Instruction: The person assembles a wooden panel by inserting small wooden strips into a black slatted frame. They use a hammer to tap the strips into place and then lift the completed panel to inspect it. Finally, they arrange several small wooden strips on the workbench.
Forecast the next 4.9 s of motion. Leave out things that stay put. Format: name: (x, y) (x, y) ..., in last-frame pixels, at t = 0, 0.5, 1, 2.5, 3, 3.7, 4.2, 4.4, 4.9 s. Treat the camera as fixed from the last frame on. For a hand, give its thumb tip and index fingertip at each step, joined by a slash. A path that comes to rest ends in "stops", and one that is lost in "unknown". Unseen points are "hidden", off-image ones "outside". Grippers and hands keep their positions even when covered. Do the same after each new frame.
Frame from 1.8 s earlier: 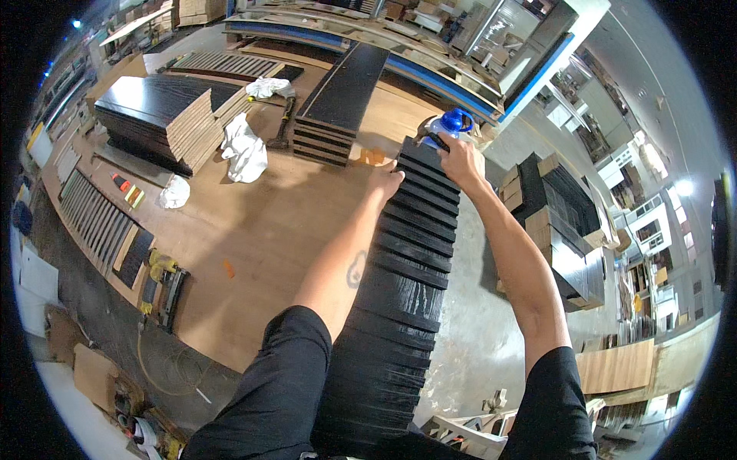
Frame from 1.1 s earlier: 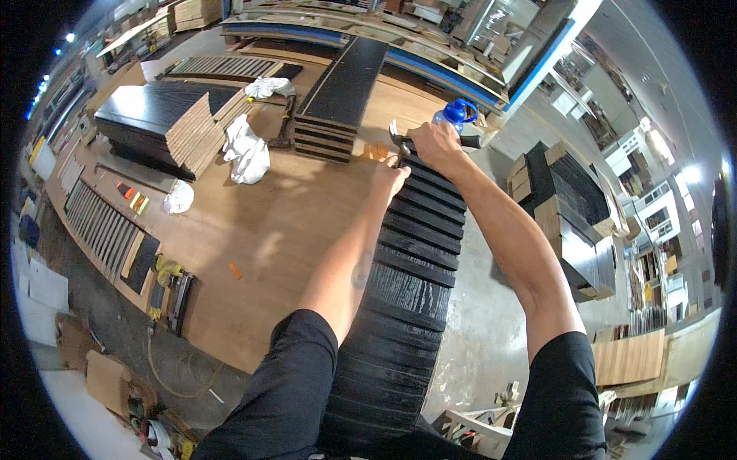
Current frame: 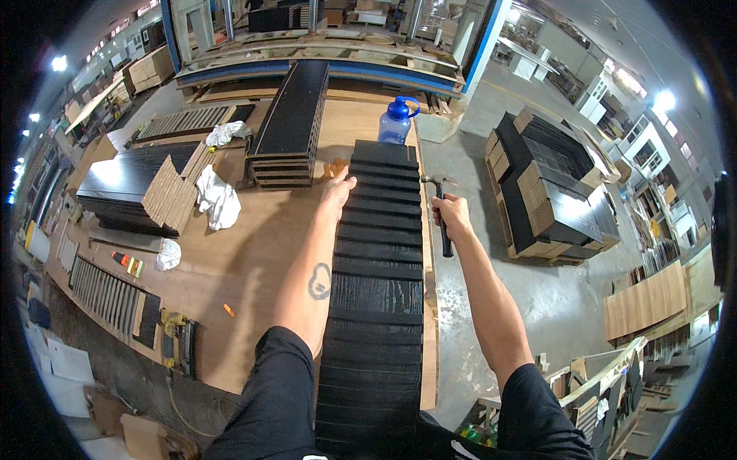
black-handled claw hammer: (442, 214) (436, 196) (437, 198) (434, 188) (431, 166) (425, 166) (401, 145) (400, 136) (396, 132)
left hand: (356, 178)/(348, 166) (358, 178)/(349, 167) (358, 178)/(349, 168) (358, 169)/(347, 159) (366, 159)/(358, 148) (380, 162)/(365, 157) (355, 154)/(354, 156) stops
right hand: (432, 199)/(435, 204) (422, 187)/(428, 187) (425, 181)/(431, 183) (417, 177)/(420, 170) (415, 166)/(419, 165) (409, 167)/(420, 167) (403, 150)/(406, 144) (404, 141)/(403, 135) (398, 141)/(394, 130)

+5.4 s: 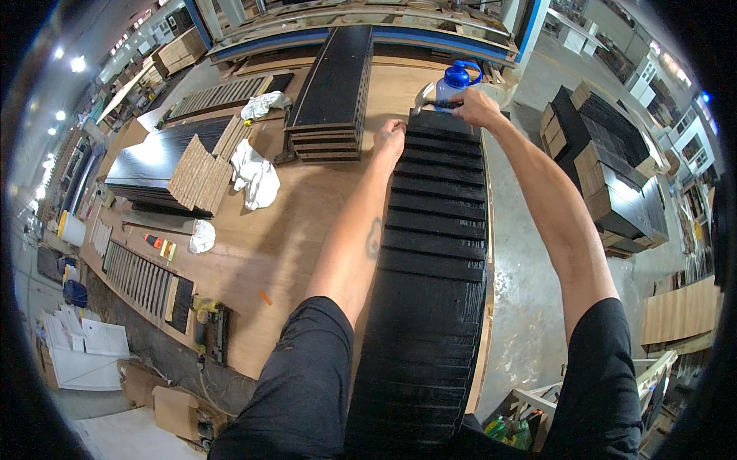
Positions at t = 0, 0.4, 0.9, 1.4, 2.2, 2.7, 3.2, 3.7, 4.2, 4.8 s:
black-handled claw hammer: (451, 107) (455, 109) (447, 108) (467, 106) (496, 285) (474, 321) (477, 319) (479, 311) (481, 304) (497, 392)
black slatted panel: (428, 290) (429, 287) (424, 280) (428, 284) (410, 276) (401, 278) (411, 284) (427, 298) (420, 314) (428, 322)
left hand: (402, 124)/(404, 124) (401, 125)/(404, 124) (398, 127)/(400, 125) (401, 126)/(405, 127) (410, 128)/(406, 124) (411, 128)/(403, 126) (427, 130)/(426, 121) (466, 255)/(471, 232) outside outside/(424, 457)
right hand: (455, 114)/(450, 102) (457, 112)/(454, 100) (451, 115)/(446, 104) (461, 114)/(456, 103) (491, 290)/(497, 283) (467, 327)/(479, 318) (474, 327)/(480, 321) (477, 324)/(482, 317) (480, 313)/(485, 308) (493, 385)/(487, 394)

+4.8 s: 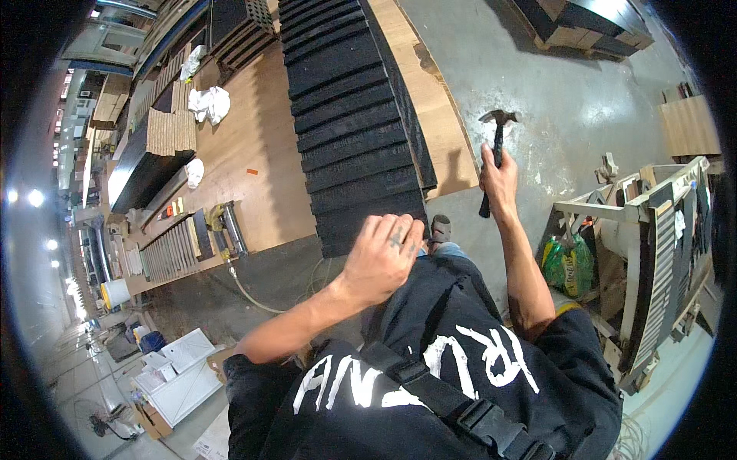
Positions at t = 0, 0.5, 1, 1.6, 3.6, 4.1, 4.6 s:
black-handled claw hammer: (495, 155) (467, 271) (481, 267) (489, 246) (475, 244) (577, 196) (520, 231)
black slatted panel: (339, 75) (341, 71) (339, 67) (341, 67) (332, 66) (364, 48) (353, 48)
left hand: (419, 250)/(418, 224) (402, 242)/(402, 226) (406, 239)/(406, 223) (407, 234)/(403, 218) (362, 234)/(376, 232) (266, 155)/(286, 160) (228, 120)/(241, 119)
right hand: (484, 147)/(486, 161) (463, 283)/(463, 265) (463, 283)/(470, 266) (458, 270)/(469, 254) (463, 210)/(463, 217) (589, 157)/(589, 158) (530, 196)/(532, 191)

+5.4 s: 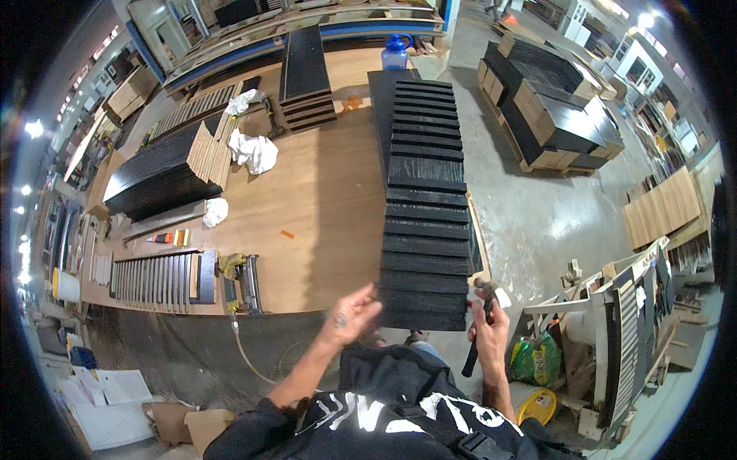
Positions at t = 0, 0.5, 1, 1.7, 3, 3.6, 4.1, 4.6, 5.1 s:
black-handled claw hammer: (480, 324) (497, 305) (501, 282) (494, 285) (488, 291) (388, 341) (326, 252) (317, 267) (317, 267)
black slatted panel: (426, 175) (424, 168) (416, 152) (421, 151) (418, 154) (409, 153) stops
left hand: (376, 305)/(371, 285) (425, 330)/(402, 291) (427, 297)/(407, 259) (423, 286)/(402, 248) (416, 282)/(389, 248) (360, 384)/(347, 374) (331, 455)/(331, 455) (275, 434)/(278, 431) (196, 407)/(201, 409)
right hand: (479, 301)/(478, 294) (483, 312)/(496, 284) (491, 276)/(495, 263) (487, 267)/(490, 264) (479, 270)/(479, 271) (390, 337)/(392, 335) (344, 266)/(351, 250) (293, 264)/(296, 249) (145, 297)/(144, 286)

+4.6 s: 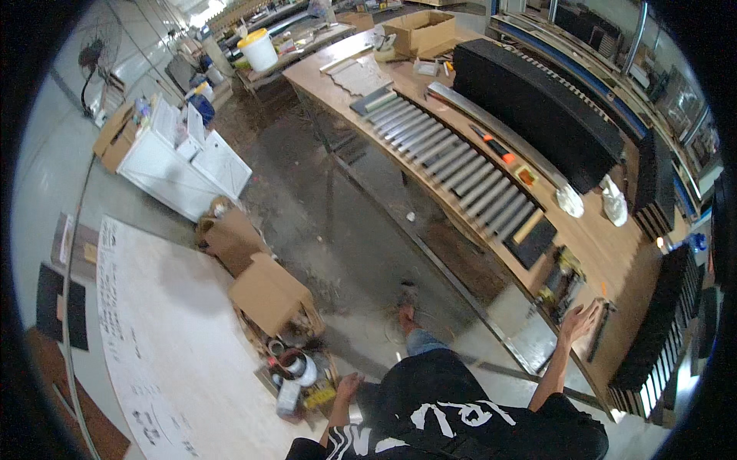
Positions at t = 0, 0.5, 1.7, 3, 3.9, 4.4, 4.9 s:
left hand: (359, 377)/(358, 374) (315, 284)/(313, 287) (304, 102)/(306, 104) (307, 77)/(310, 81) (300, 76)/(303, 80) (301, 77)/(304, 79) (312, 79)/(313, 73)
right hand: (582, 306)/(595, 300) (442, 170)/(449, 160) (363, 110)/(379, 104) (365, 111)/(380, 108) (392, 94)/(403, 98) (362, 114)/(378, 110) (363, 114)/(374, 108)

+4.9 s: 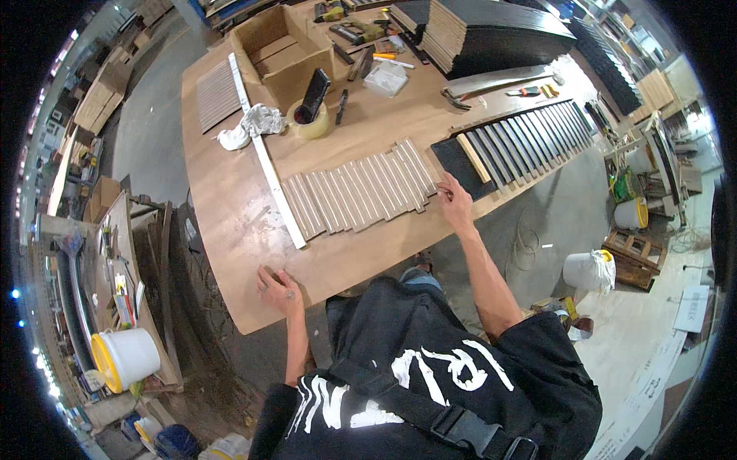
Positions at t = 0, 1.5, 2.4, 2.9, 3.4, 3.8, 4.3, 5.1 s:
bunch of small wooden strips: (412, 172) (408, 167) (409, 171) (453, 162) (492, 153) stops
right hand: (442, 193)/(446, 172) (420, 204)/(440, 166) (412, 204)/(439, 165) (453, 197)/(488, 163) (491, 184)/(518, 156) (414, 223)/(423, 184) (384, 222)/(397, 178) (394, 204)/(409, 161)

